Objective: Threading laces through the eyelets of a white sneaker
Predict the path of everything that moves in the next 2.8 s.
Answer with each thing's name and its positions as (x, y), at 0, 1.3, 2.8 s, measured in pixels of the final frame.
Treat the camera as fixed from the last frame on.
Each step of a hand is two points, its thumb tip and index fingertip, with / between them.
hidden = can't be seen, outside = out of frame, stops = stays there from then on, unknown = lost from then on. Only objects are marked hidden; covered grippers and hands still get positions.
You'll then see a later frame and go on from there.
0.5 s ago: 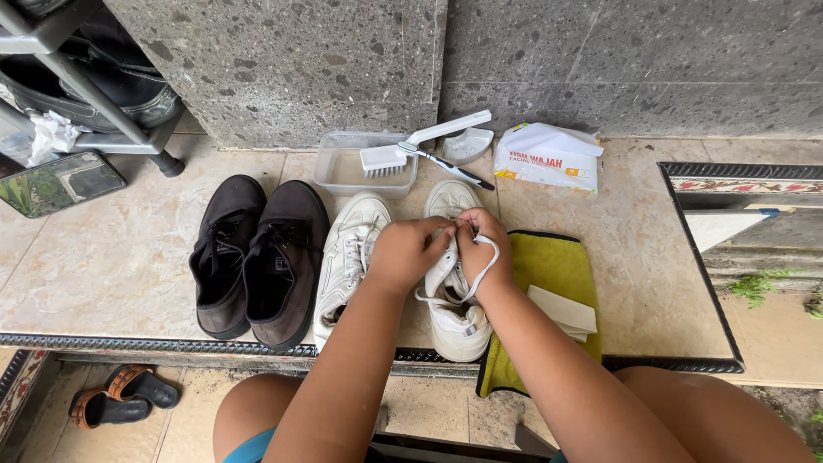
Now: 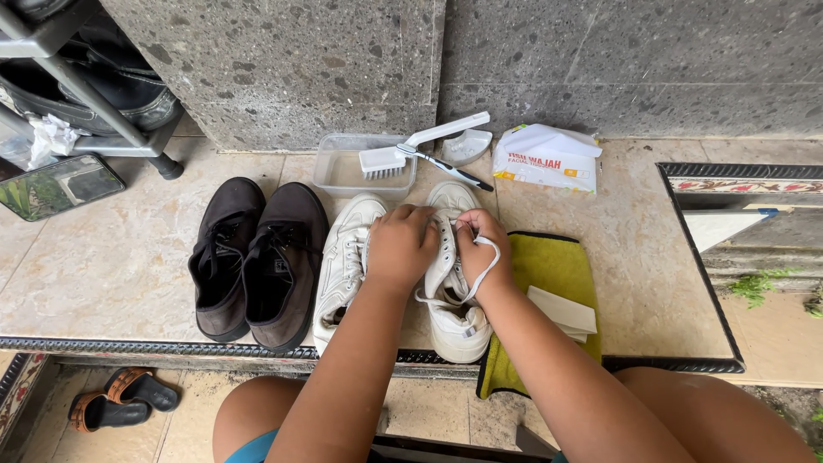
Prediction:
left hand: (433, 226)/(433, 214) (445, 224)/(445, 227) (455, 233)/(445, 232)

